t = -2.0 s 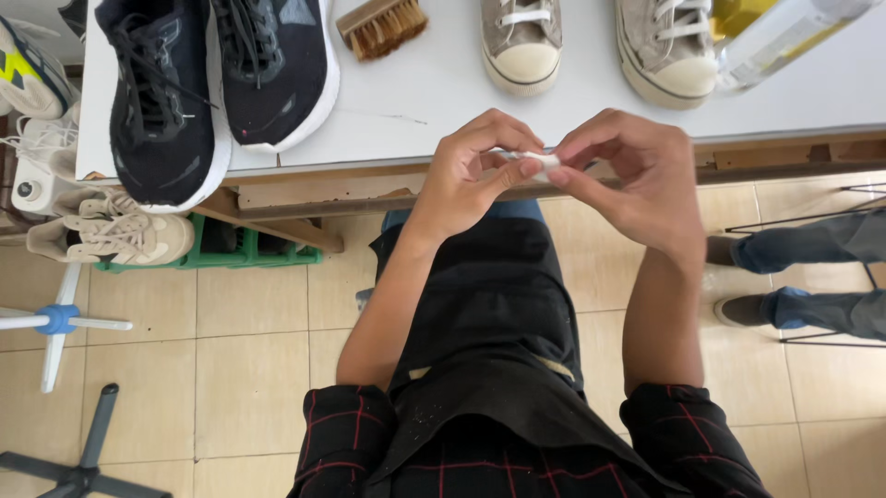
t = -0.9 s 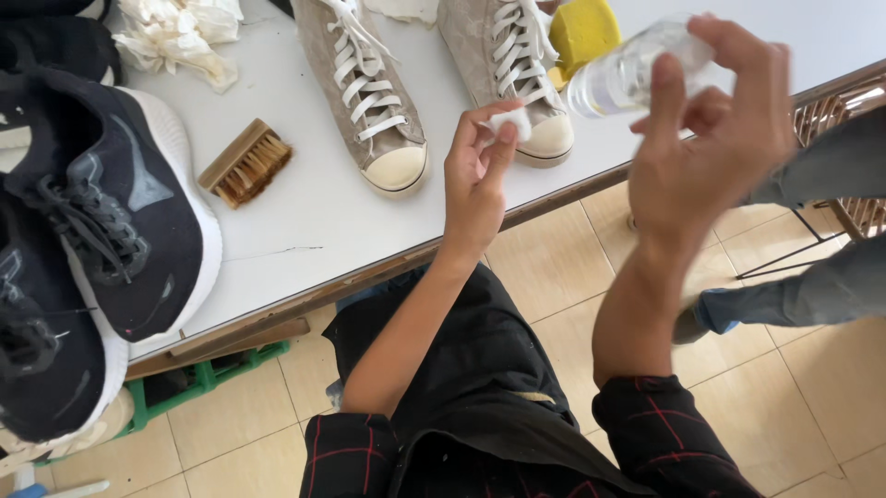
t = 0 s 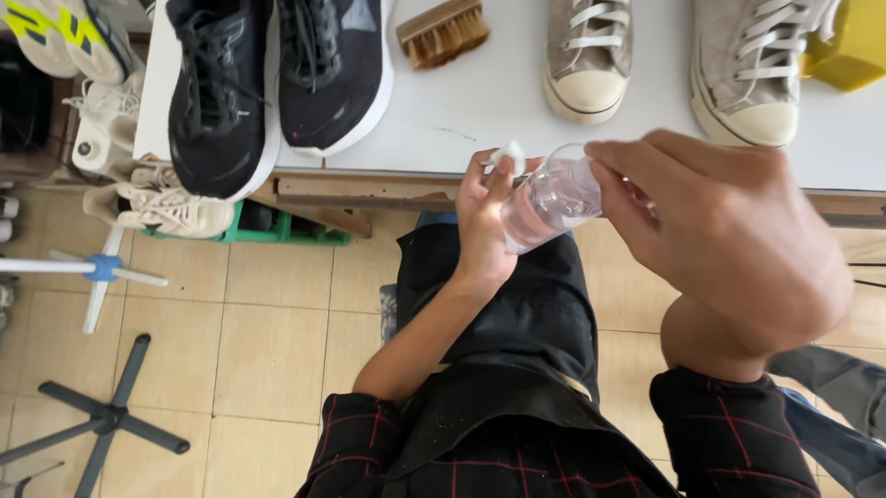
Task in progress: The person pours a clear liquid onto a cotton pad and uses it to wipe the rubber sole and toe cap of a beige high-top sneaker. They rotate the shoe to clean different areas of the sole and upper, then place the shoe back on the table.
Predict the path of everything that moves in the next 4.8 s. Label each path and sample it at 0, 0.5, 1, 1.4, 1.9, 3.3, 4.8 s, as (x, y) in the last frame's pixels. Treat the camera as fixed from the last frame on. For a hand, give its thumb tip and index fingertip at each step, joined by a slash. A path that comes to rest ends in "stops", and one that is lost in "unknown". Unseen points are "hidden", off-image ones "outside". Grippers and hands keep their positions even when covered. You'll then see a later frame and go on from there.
white cotton pad: (508, 156) (497, 150) (491, 158) (492, 158) (523, 172) (544, 163) (544, 150)
clear plastic bottle: (554, 198) (534, 189) (553, 178) (550, 177) (629, 165) (650, 154) (653, 146)
left hand: (507, 163)/(513, 157) (497, 158)/(504, 150) (494, 170)/(495, 153) (497, 172)/(491, 154) (519, 188)/(518, 164) (538, 184)/(543, 154) (550, 173)/(543, 139)
right hand: (616, 161)/(614, 171) (586, 126)/(574, 126) (513, 221)/(583, 134) (556, 188)/(530, 139) (617, 150)/(547, 137) (639, 143)/(563, 133) (643, 134)/(571, 117)

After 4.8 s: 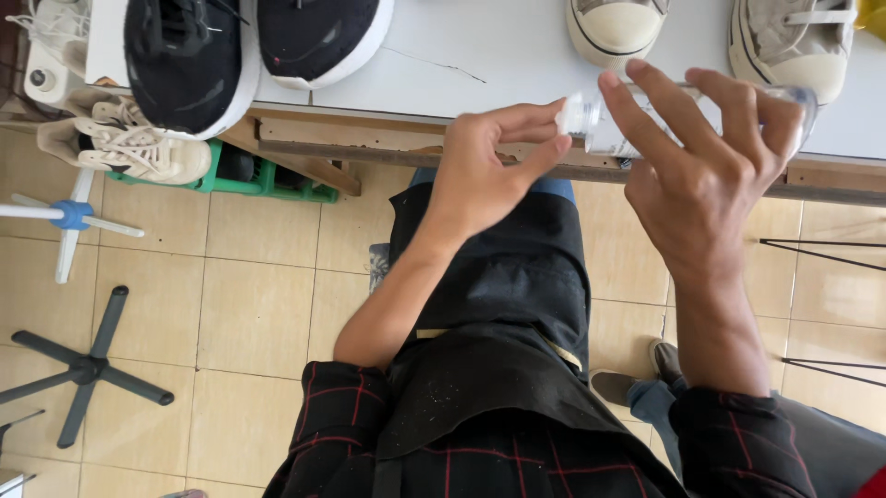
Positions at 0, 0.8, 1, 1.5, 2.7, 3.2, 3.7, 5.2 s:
white cotton pad: (569, 116) (557, 120) (559, 114) (565, 191) (568, 206) (572, 199) (580, 169) (657, 163)
clear plastic bottle: (696, 120) (640, 143) (648, 142) (749, 31) hidden (863, 100) stops
left hand: (573, 143)/(569, 104) (563, 128)/(573, 107) (568, 117)/(566, 106) (570, 199)/(574, 188) (573, 213)/(568, 205) (572, 200)/(567, 190) (577, 183)/(574, 158) (568, 40)/(581, 42)
right hand: (684, 106)/(605, 80) (579, 173)/(643, 80) (588, 169)/(666, 74) outside unknown

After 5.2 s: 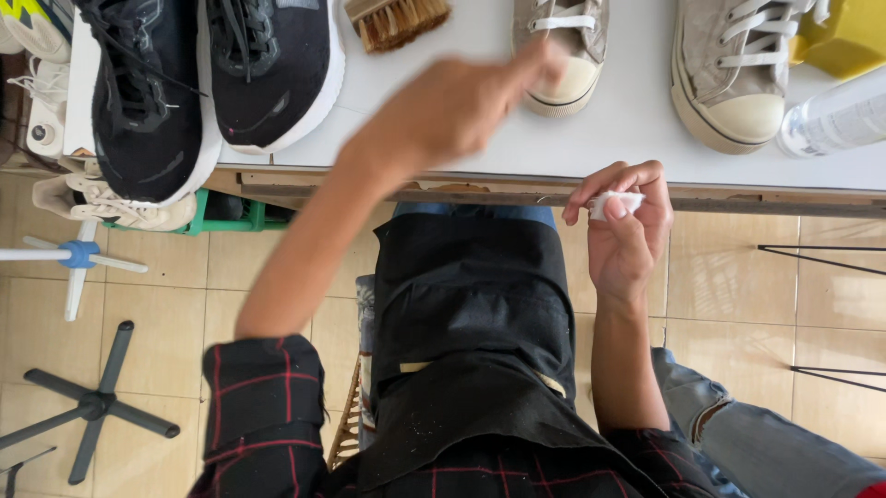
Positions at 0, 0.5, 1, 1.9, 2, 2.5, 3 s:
white cotton pad: (615, 203) (620, 148) (708, 149) (730, 198) (728, 200) (698, 211) (646, 205)
beige high-top sneaker: (562, 39) hidden hidden (590, 135) (591, 135) (578, 141) (560, 128)
right hand: (611, 199)/(617, 195) (617, 139)/(624, 137) (721, 140)/(726, 147) (733, 191)/(752, 189) (732, 192)/(751, 189) (703, 203)/(716, 199) (638, 202)/(657, 197)

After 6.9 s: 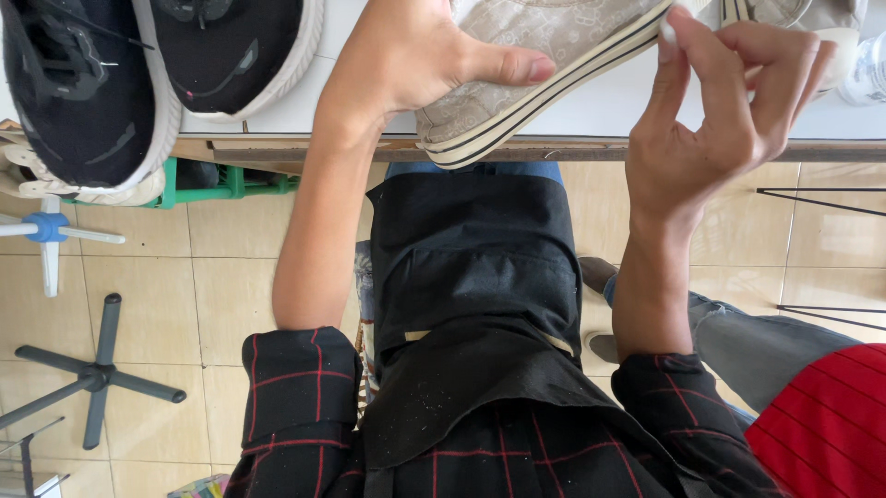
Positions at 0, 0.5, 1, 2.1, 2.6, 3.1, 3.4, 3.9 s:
white cotton pad: (667, 30) (552, 106) (590, 95) (674, 36) (576, 84) (528, 128) (647, 59) (495, 150)
beige high-top sneaker: hidden (554, 48) (574, 40) (572, 34) stops
right hand: (678, 18)/(674, 13) (551, 101)/(549, 103) (592, 98)/(595, 92) (676, 33)/(686, 22) (566, 85)/(574, 99) (531, 120)/(534, 127) (645, 63)/(645, 50) (491, 146)/(487, 160)

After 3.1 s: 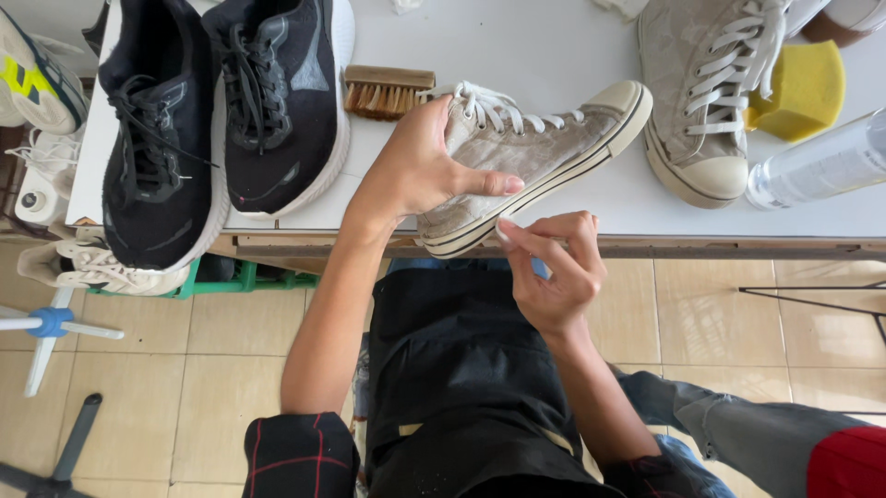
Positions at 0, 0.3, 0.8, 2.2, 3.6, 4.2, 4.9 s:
white cotton pad: (503, 230) (586, 181) (476, 245) (519, 265) (592, 169) (462, 249) (602, 137)
left hand: (520, 186)/(494, 134) (517, 190)/(493, 134) (517, 189)/(493, 133) (525, 186)/(463, 153) (524, 181)/(496, 142) (526, 181)/(459, 140) (523, 179)/(501, 129)
right hand: (504, 223)/(507, 228) (585, 184)/(584, 175) (473, 242)/(470, 253) (522, 272)/(517, 262) (587, 170)/(594, 166) (459, 247)/(454, 251) (606, 135)/(609, 126)

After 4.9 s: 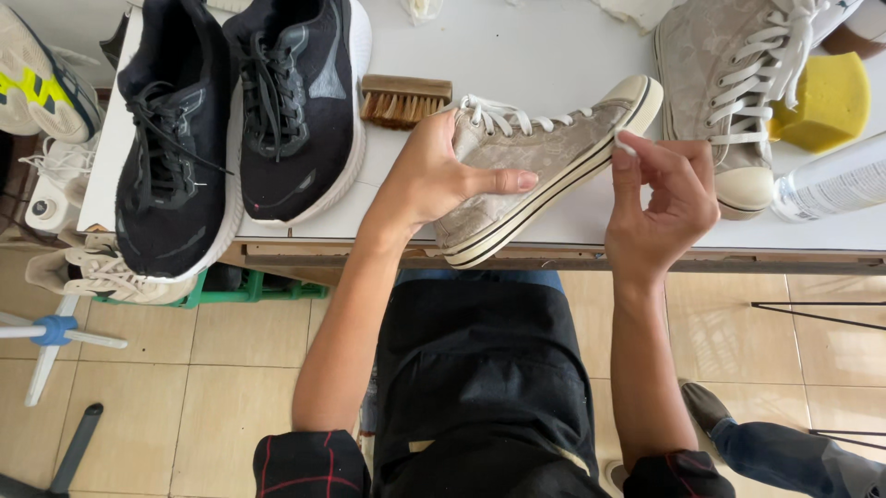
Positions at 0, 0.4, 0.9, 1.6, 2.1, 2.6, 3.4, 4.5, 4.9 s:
white cotton pad: (623, 144) (503, 251) (531, 289) (600, 244) (572, 300) (619, 265) (771, 308) (809, 339) (614, 261)
beige high-top sneaker: (537, 163) (543, 159) (527, 164) (539, 178) (550, 186) (548, 194) (609, 243) (613, 243) (606, 197)
left hand: (545, 186)/(520, 136) (549, 177)/(513, 133) (534, 218)/(484, 132) (557, 220)/(521, 191) (568, 206)/(542, 167) (576, 194)/(548, 159) (630, 341)/(558, 250) (664, 266)/(653, 232) (660, 159)/(657, 171)
right hand: (628, 142)/(630, 133) (495, 248)/(498, 246) (535, 296)/(526, 290) (599, 255)/(596, 243) (563, 303)/(562, 306) (609, 273)/(614, 262) (770, 320)/(776, 306) (804, 309)/(823, 312) (628, 224)/(626, 246)

